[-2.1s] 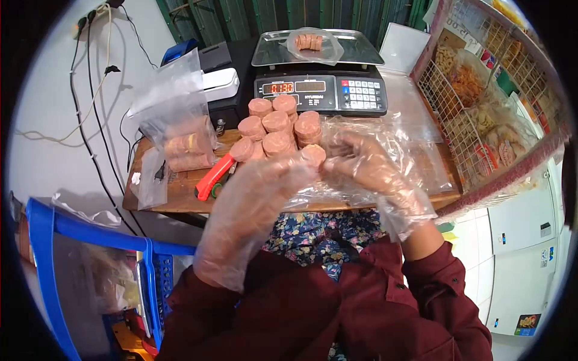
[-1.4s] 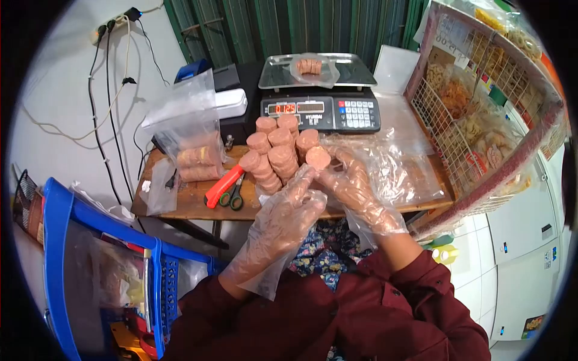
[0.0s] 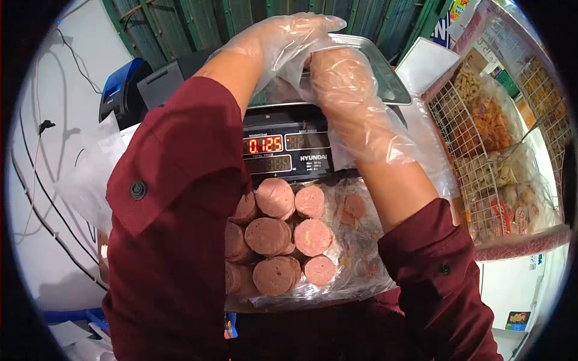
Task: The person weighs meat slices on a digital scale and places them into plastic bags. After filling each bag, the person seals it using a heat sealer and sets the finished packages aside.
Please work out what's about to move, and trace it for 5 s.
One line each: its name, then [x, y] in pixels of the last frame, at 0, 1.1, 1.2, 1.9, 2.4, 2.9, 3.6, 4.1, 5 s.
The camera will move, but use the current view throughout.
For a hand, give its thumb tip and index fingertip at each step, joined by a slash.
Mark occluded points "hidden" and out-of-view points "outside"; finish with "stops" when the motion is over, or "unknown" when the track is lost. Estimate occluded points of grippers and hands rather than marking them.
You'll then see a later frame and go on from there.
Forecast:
clear plastic bag of meat slices: [303, 70] [308, 69] [308, 70] [313, 72] [311, 73] [327, 74] [327, 72] [310, 70] [316, 67]
round pink meat slice: [310, 199] [310, 199] [310, 199] [310, 199] [310, 199] [311, 201] [346, 115] hidden hidden
left hand: [344, 21]/[342, 31] [343, 29]/[344, 46] [338, 22]/[341, 41] [333, 21]/[333, 38] [331, 24]/[333, 43] [335, 22]/[334, 39] [335, 28]/[335, 56] [339, 11]/[349, 35] [333, 16]/[333, 27]
right hand: [309, 66]/[308, 55] [322, 68]/[326, 68] [327, 77]/[325, 78] [322, 91]/[316, 80] [310, 91]/[305, 70] [334, 201]/[318, 184] [354, 106]/[344, 123] [323, 64]/[319, 58] [322, 67]/[325, 60]

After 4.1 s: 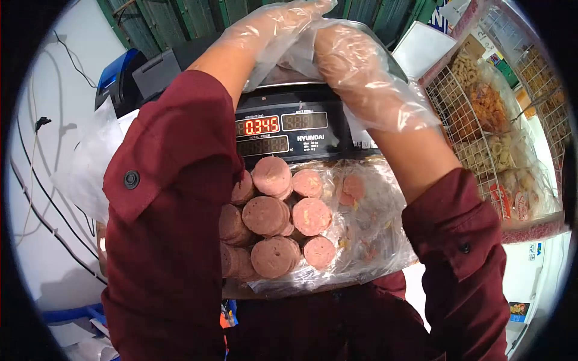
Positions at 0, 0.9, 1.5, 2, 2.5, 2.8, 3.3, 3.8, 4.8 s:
clear plastic bag of meat slices: [305, 52] [312, 49] [320, 52] [320, 53] [321, 51] [321, 52] [319, 49] [321, 41] [333, 34]
left hand: outside/[344, 17] outside/[329, 11] [333, 13]/[335, 9] outside/[325, 14] [329, 10]/[323, 19] [321, 8]/[312, 9] [303, 25]/[302, 17] [291, 3]/[300, 10] outside/[305, 2]
right hand: [318, 45]/[314, 41] [317, 48]/[321, 42] [335, 45]/[334, 39] [333, 52]/[332, 42] [304, 50]/[301, 42] [315, 53]/[310, 43] [314, 48]/[304, 35] [325, 20]/[319, 10] [335, 18]/[327, 32]

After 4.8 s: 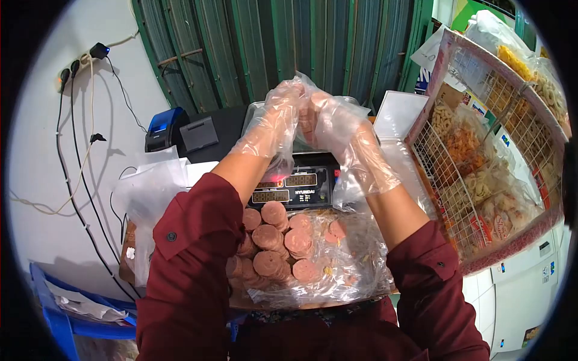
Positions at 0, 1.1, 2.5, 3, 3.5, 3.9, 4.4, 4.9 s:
clear plastic bag of meat slices: [321, 116] [329, 123] [311, 115] [327, 114] [333, 126] [329, 128] [324, 128] [321, 126]
left hand: [303, 88]/[304, 88] [339, 100]/[337, 76] [344, 115]/[333, 106] [295, 136]/[293, 121] [290, 132]/[289, 133] [288, 140]/[291, 132] [285, 127]/[288, 121] [284, 116]/[283, 112]
right hand: [317, 107]/[314, 116] [317, 124]/[315, 118] [317, 122]/[316, 114] [337, 125]/[340, 123] [361, 117]/[354, 123] [317, 141]/[322, 142] [308, 129]/[311, 136] [309, 128]/[310, 129]

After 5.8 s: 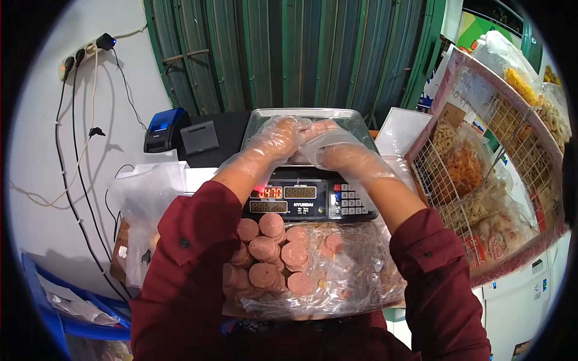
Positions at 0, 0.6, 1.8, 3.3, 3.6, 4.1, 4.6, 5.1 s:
round pink meat slice: [228, 275] [228, 275] [228, 275] [228, 275] [230, 276] [235, 276] [239, 277] [224, 288]
left hand: [302, 125]/[306, 127] [309, 146]/[306, 131] [293, 159]/[291, 154] [293, 177]/[289, 167] [255, 241]/[258, 222] [195, 279]/[201, 268] [208, 273]/[216, 265] [173, 260]/[179, 249]
right hand: [308, 153]/[300, 146] [293, 152]/[294, 143] [291, 161]/[295, 155] [338, 198]/[334, 188] [374, 231]/[348, 217] [360, 253]/[344, 246] [359, 259]/[339, 252] [360, 253]/[341, 249]

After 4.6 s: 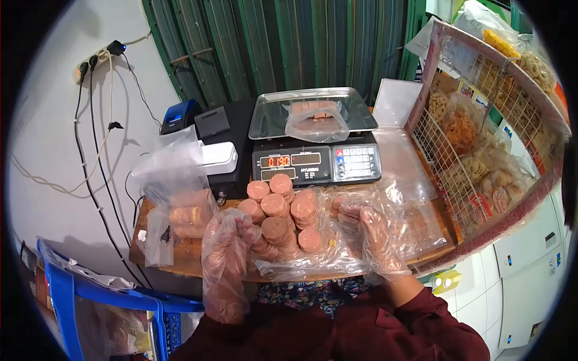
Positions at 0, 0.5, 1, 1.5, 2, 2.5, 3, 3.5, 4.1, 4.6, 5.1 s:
clear plastic bag of meat slices: [316, 119] [316, 119] [316, 119] [316, 119] [316, 119] [305, 113] [303, 115] [308, 116] [311, 118] [311, 119] [316, 122]
round pink meat slice: [252, 234] [238, 246] [239, 249] [273, 217] [329, 148] hidden hidden hidden hidden hidden hidden
left hand: [222, 222]/[230, 216] [190, 221]/[196, 211] [244, 244]/[241, 231] [281, 219]/[276, 205] [299, 152]/[288, 130] [292, 116]/[287, 115] [295, 125]/[291, 118] [277, 112]/[288, 104] [274, 124]/[287, 110] [275, 125]/[296, 111] [274, 129]/[295, 112]
right hand: [363, 211]/[345, 209] [364, 207]/[346, 207] [364, 208]/[347, 207] [337, 188]/[326, 180] [330, 143]/[329, 134] [307, 114]/[305, 112] [294, 119]/[298, 118] [294, 118]/[294, 119] [297, 117]/[294, 117] [301, 126]/[299, 130] [304, 172]/[299, 162]

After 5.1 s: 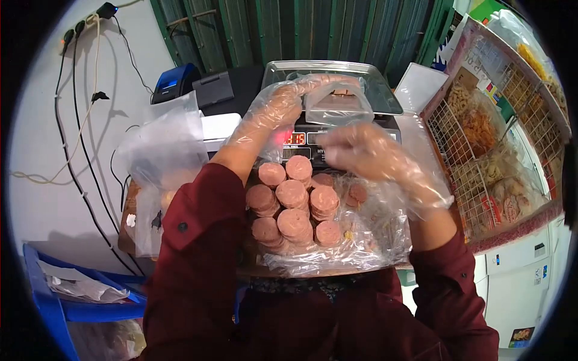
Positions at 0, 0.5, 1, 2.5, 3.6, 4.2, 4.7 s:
round pink meat slice: [324, 199] [322, 194] [335, 100] hidden hidden hidden hidden
round pink meat slice: hidden hidden [324, 201] [324, 201] [322, 200] [340, 97] hidden
left hand: [288, 101]/[315, 84] [289, 99]/[313, 85] [289, 102]/[312, 85] [307, 90]/[324, 81] [305, 94]/[310, 86] [305, 95]/[314, 86] [296, 98]/[312, 86]
right hand: [332, 157]/[323, 144] [324, 199]/[317, 186] [332, 94]/[337, 93] [317, 88]/[309, 89] [333, 214]/[319, 189] [337, 100]/[342, 101] [322, 95]/[315, 88]

